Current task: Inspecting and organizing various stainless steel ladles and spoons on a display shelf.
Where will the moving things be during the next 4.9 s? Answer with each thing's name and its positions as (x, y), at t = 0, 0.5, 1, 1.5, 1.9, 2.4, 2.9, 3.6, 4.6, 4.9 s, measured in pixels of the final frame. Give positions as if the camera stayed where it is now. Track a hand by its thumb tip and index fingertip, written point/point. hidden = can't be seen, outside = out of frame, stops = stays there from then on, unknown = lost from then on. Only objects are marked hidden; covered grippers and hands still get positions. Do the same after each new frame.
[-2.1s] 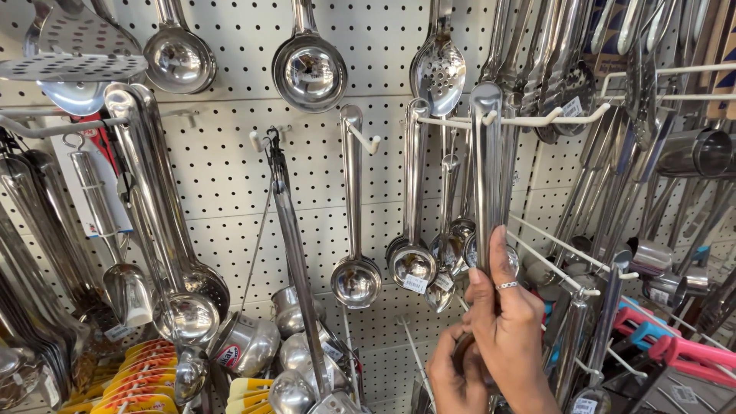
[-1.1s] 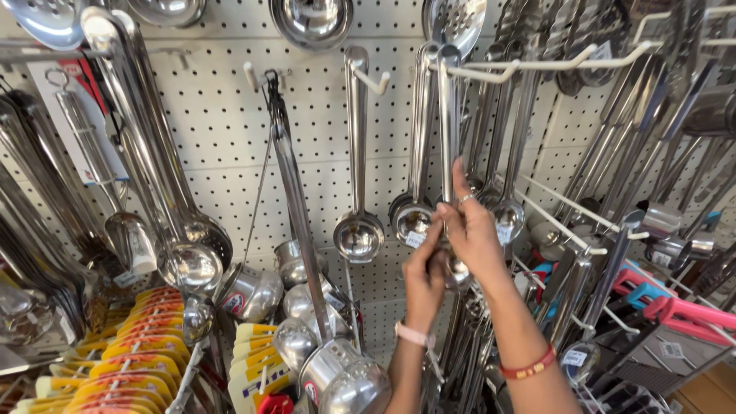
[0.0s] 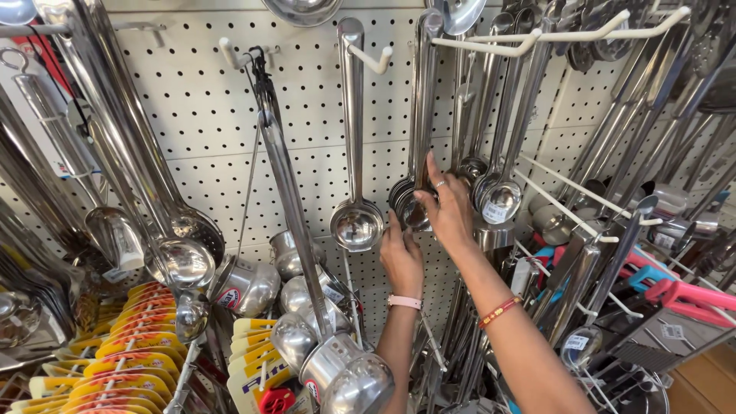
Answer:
steel ladle with barcode sticker: (523, 115) (523, 115) (526, 119) (527, 110) (492, 109) (491, 113) (492, 121) stops
left hand: (407, 230)/(391, 209) (416, 243)/(388, 221) (452, 254)/(416, 228) (472, 270)/(437, 238) (472, 273)/(440, 242) (461, 283)/(434, 251) (454, 298)/(451, 285) (454, 316)/(450, 302) (465, 335)/(461, 322) (465, 345)/(462, 332)
right hand: (417, 194)/(431, 152) (455, 217)/(468, 195) (482, 202)/(531, 165) (492, 162)/(531, 119) (478, 145)/(506, 93) (477, 144)/(512, 99) (467, 204)/(482, 186) (462, 187)/(470, 148) (460, 229)/(460, 197) (470, 305)/(471, 288)

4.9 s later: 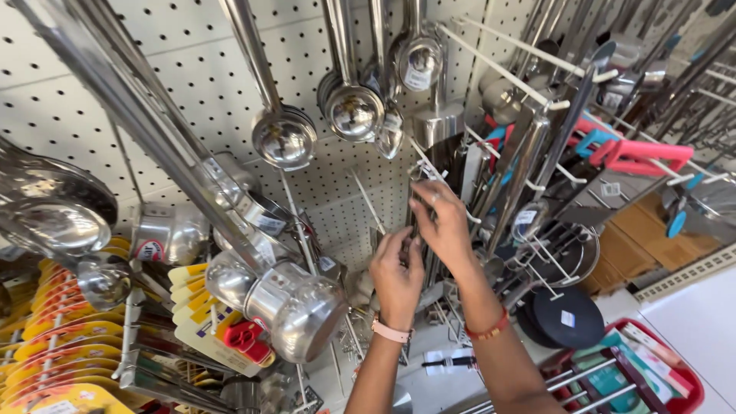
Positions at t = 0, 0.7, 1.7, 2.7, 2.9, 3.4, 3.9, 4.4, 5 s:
left hand: (414, 242)/(411, 230) (424, 259)/(422, 250) (419, 276)/(416, 261) (407, 301)/(352, 257) (375, 272)/(386, 253) (373, 334)/(340, 273) (194, 62)/outside outside unknown
right hand: (416, 201)/(415, 184) (460, 279)/(460, 267) (465, 235)/(513, 206) (471, 237)/(504, 209) (443, 246)/(468, 218) (375, 220)/(389, 181) outside outside unknown

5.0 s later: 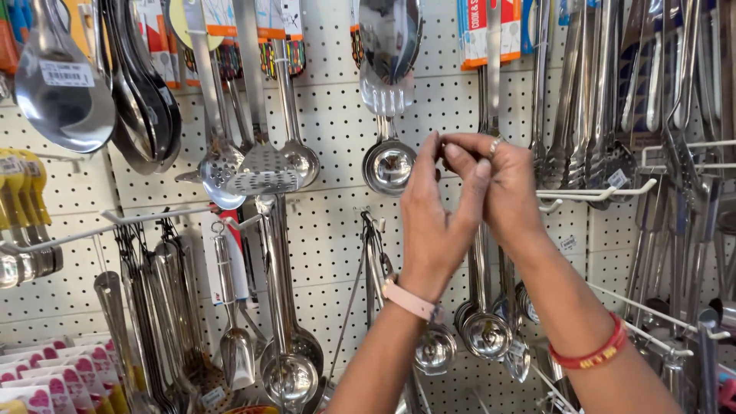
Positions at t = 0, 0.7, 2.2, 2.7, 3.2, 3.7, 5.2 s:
steel serving spoon: (390, 29) (387, 46) (405, 46) (416, 47) (428, 49) (468, 52) hidden
left hand: (481, 168)/(434, 134) (418, 92)/(387, 78) (399, 48)/(385, 29) (422, 50)/(412, 28) (419, 52)/(408, 33) (476, 55)/(465, 42) (505, 19)/(500, 18)
right hand: (450, 151)/(442, 140) (417, 66)/(409, 65) (423, 25)/(433, 23) unknown

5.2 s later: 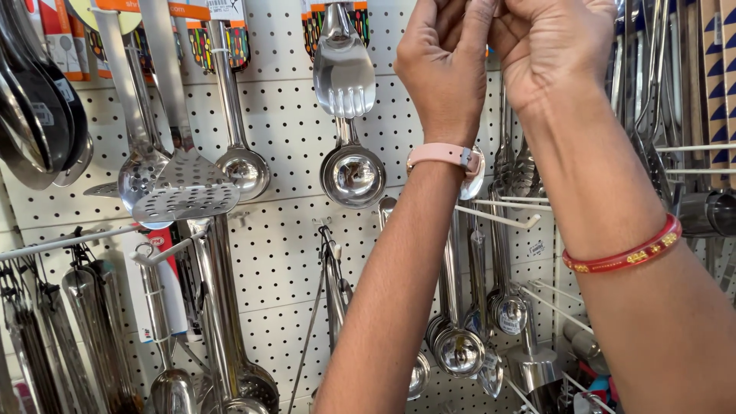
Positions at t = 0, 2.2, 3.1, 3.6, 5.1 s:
steel serving spoon: hidden hidden (434, 48) (432, 67) hidden
left hand: outside outside (436, 68)/(421, 53) (427, 87)/(403, 71) (435, 294)/(422, 259)

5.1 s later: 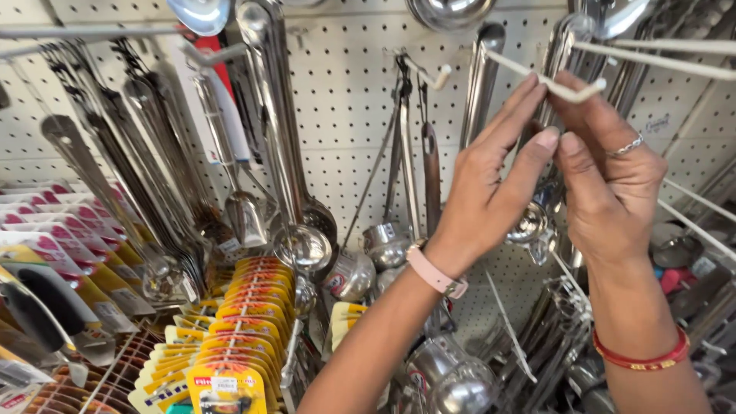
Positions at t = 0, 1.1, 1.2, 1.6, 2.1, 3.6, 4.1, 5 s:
left hand: (547, 143)/(539, 100) outside/(438, 367) outside/(432, 370) outside/(410, 389) outside/(414, 395) outside/(491, 386) outside outside
right hand: (567, 138)/(577, 91) outside/(491, 388) outside/(492, 396) outside/(515, 390) (523, 374)/(518, 362) (512, 386)/(512, 379) outside outside

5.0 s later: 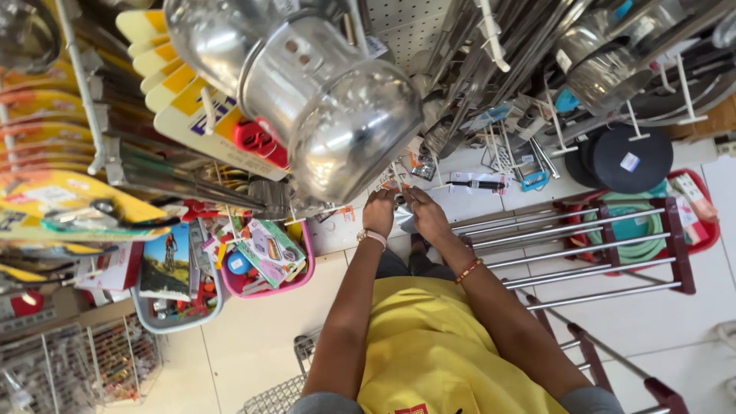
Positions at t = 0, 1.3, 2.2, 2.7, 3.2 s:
left hand: (391, 202)/(393, 190) (400, 189)/(403, 171) (378, 222)/(381, 185) (378, 227)/(381, 191) (363, 231)/(357, 199)
right hand: (419, 211)/(404, 190) (424, 204)/(420, 200) (401, 205)/(400, 188) stops

